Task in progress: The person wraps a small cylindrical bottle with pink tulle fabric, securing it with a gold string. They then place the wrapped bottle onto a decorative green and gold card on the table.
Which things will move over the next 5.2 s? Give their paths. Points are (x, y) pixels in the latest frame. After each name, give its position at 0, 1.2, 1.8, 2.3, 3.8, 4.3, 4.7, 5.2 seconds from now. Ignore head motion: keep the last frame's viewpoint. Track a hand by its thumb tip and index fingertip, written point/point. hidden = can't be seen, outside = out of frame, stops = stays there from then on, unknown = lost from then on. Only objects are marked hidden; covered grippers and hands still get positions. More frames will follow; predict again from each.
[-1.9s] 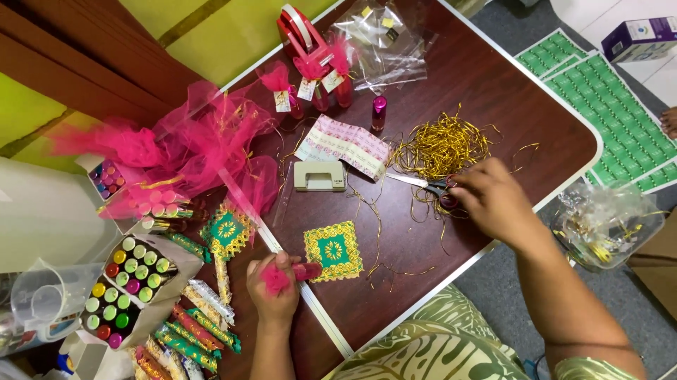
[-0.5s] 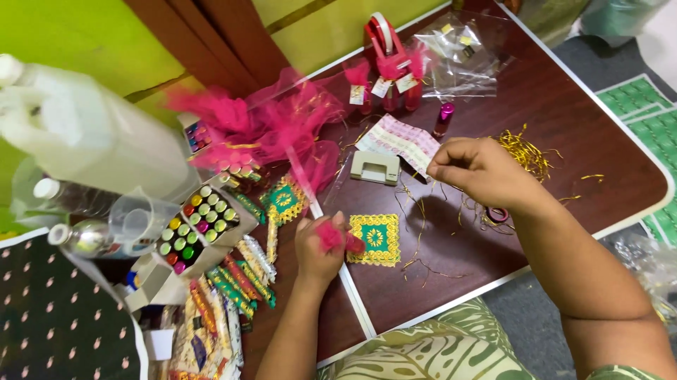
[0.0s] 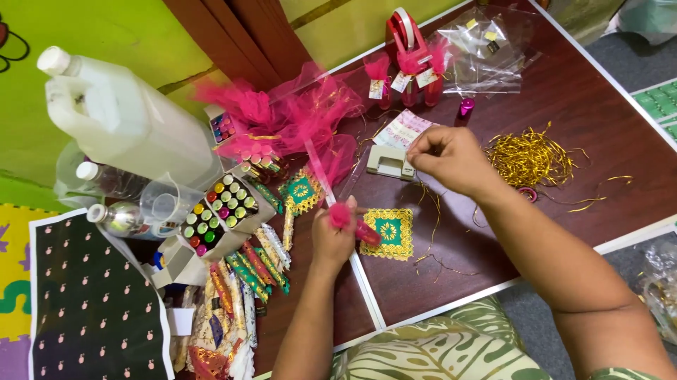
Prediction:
small bottle wrapped in pink tulle: (355, 226) (346, 228) (339, 226) (340, 226) (337, 222) stops
piece of gold string: (432, 201) (377, 189) (355, 215) (355, 216) hidden hidden hidden hidden
left hand: (353, 205)/(365, 218) (341, 210)/(352, 219) (338, 209)/(343, 183) (344, 214)/(341, 184) (341, 206)/(350, 183) (342, 200)/(355, 180) (345, 200)/(353, 180) (346, 202)/(361, 185)
right hand: (412, 163)/(410, 161) (378, 181)/(376, 177) (354, 220)/(349, 217) (354, 218)/(352, 216) (355, 232)/(352, 224) (349, 227)/(353, 224) stops

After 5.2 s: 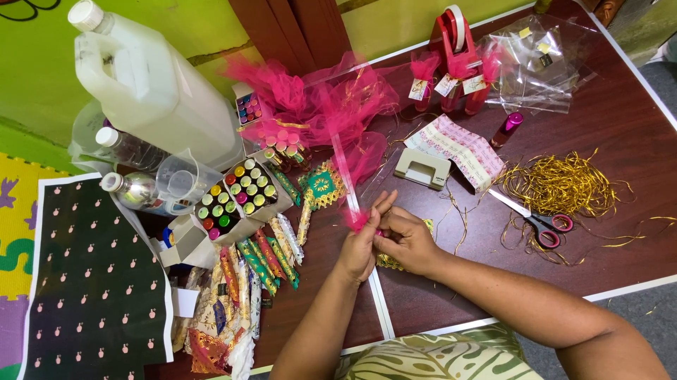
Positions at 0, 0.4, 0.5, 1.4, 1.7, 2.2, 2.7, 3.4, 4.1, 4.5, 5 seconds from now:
small bottle wrapped in pink tulle: (362, 222) (364, 224) (364, 223) (377, 235) (376, 236) (381, 234) (379, 231) (378, 238) (380, 237) (376, 232) (383, 237)
piece of gold string: hidden hidden hidden (360, 230) (359, 229) (369, 247) (397, 254) (435, 278) hidden hidden (391, 236)
left hand: (375, 206)/(392, 190) (379, 213)/(369, 192) (378, 212)/(376, 191) (355, 222)/(365, 201) (366, 224)/(370, 200) (362, 250)/(367, 252) (410, 265)/(416, 266) (437, 256)/(439, 255) (390, 298)/(406, 283) (392, 259)/(410, 228) (396, 245)/(388, 224)
right hand: (370, 235)/(376, 235) (368, 232)/(376, 238) (370, 234)/(378, 238) (378, 238)/(381, 239) (378, 240)/(381, 242) (383, 232)/(385, 236) (384, 229)/(385, 232) (383, 239)/(382, 244) (391, 238)/(390, 242) (394, 236)/(389, 243) (386, 243)/(389, 248)

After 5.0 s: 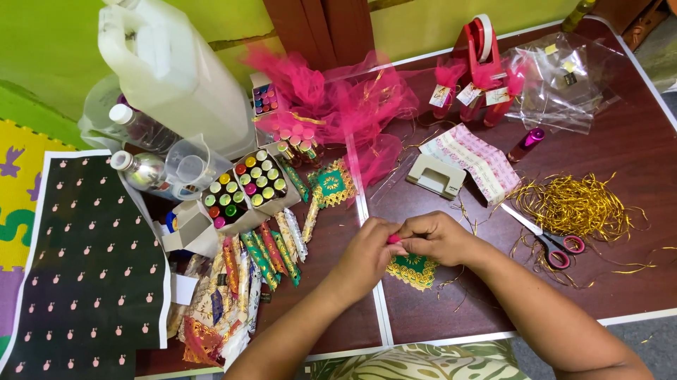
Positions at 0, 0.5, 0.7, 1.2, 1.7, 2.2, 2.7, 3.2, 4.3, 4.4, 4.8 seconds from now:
piece of gold string: (403, 240) (401, 239) (403, 241) (402, 239) (404, 238) (407, 239) (425, 233) (458, 218) (410, 231) (409, 226) (412, 238)
left hand: (407, 250)/(400, 227) (395, 240)/(390, 240) (396, 244)/(399, 241) (399, 246)/(396, 242) (400, 243)/(399, 242) (403, 244)/(403, 239) (406, 251)/(410, 244) (403, 250)/(406, 248) (404, 252)/(409, 251) (404, 253)/(409, 253) (400, 246)/(402, 244)
right hand: (397, 246)/(400, 251) (398, 248)/(393, 243) (402, 250)/(397, 244) (401, 247)/(397, 242) (409, 242)/(405, 243) (416, 239)/(407, 235) (434, 226)/(436, 228) (475, 206)/(473, 210) (413, 242)/(412, 234) (414, 236)/(416, 234) (421, 241)/(421, 242)

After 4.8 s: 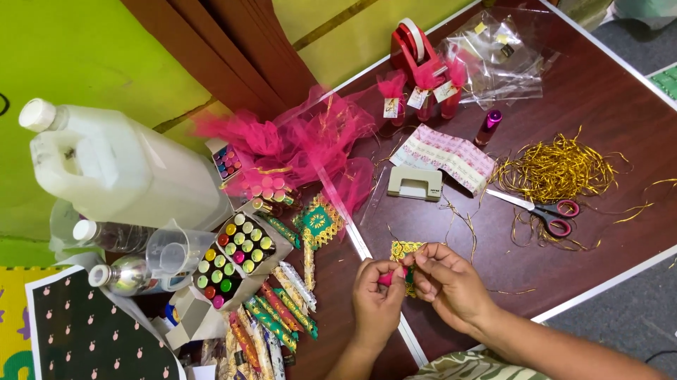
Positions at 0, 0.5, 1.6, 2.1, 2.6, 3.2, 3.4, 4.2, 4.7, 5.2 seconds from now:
piece of gold string: (408, 259) (416, 254) (411, 267) (412, 268) (413, 270) (409, 268) (409, 266) (411, 262) (415, 261) (428, 235)
left hand: (399, 272)/(400, 270) (409, 278)/(410, 276) (411, 280)/(411, 275) (411, 280)/(412, 277) (413, 281)/(413, 277) (409, 279)/(410, 275) (411, 280)/(412, 279) (408, 275)/(409, 276) (408, 277)/(409, 276) (407, 280)/(409, 280)
right hand: (418, 259)/(418, 260) (420, 252)/(420, 254) (419, 270)/(415, 262) (420, 269)/(420, 268) (419, 273)/(416, 272) (412, 272)/(410, 271) (414, 268)/(411, 267) (417, 262)/(412, 258) (420, 259)/(416, 258) (444, 202)/(437, 216)

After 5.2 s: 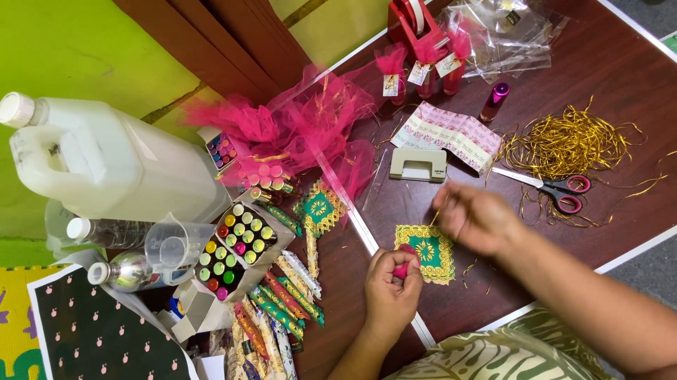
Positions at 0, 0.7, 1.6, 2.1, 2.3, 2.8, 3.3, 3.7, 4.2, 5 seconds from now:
piece of gold string: (434, 218) (416, 251) (418, 254) (421, 256) (418, 249) (421, 246) (416, 251) (413, 256) (420, 253) (413, 258)
right hand: (449, 183)/(443, 198) (419, 248)/(424, 251) (421, 256)/(419, 254) (417, 258)/(417, 261) (420, 253)/(417, 256) (421, 251)/(418, 248) (416, 253)/(417, 258) (420, 254)/(414, 256) (424, 252)/(424, 249) (418, 258)/(416, 259)

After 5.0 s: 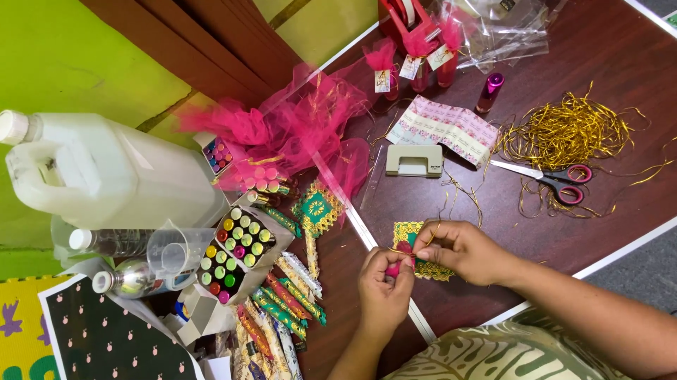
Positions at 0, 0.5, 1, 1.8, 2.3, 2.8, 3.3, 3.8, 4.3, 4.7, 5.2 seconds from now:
piece of gold string: (413, 253) (411, 250) (419, 235) (419, 239) (417, 242) (418, 245) (418, 243) (418, 243) (414, 245) (417, 248) (434, 244)
left hand: (406, 263)/(409, 264) (407, 267)/(413, 264) (404, 258)/(402, 250) (406, 259)/(391, 228) (411, 260)/(404, 244) (414, 262)/(398, 264) (414, 260)/(387, 268) (413, 260)/(383, 266) (404, 258)/(374, 267) (390, 255)/(374, 279) (384, 252)/(372, 282)
right hand: (418, 253)/(416, 255) (417, 251)/(416, 250) (413, 244)/(409, 243) (413, 243)/(409, 244) (414, 244)/(407, 241) (410, 247)/(404, 245) (415, 243)/(406, 242) (416, 244)/(408, 243) (422, 243)/(421, 244) (425, 241)/(427, 242) (430, 249)/(431, 252)

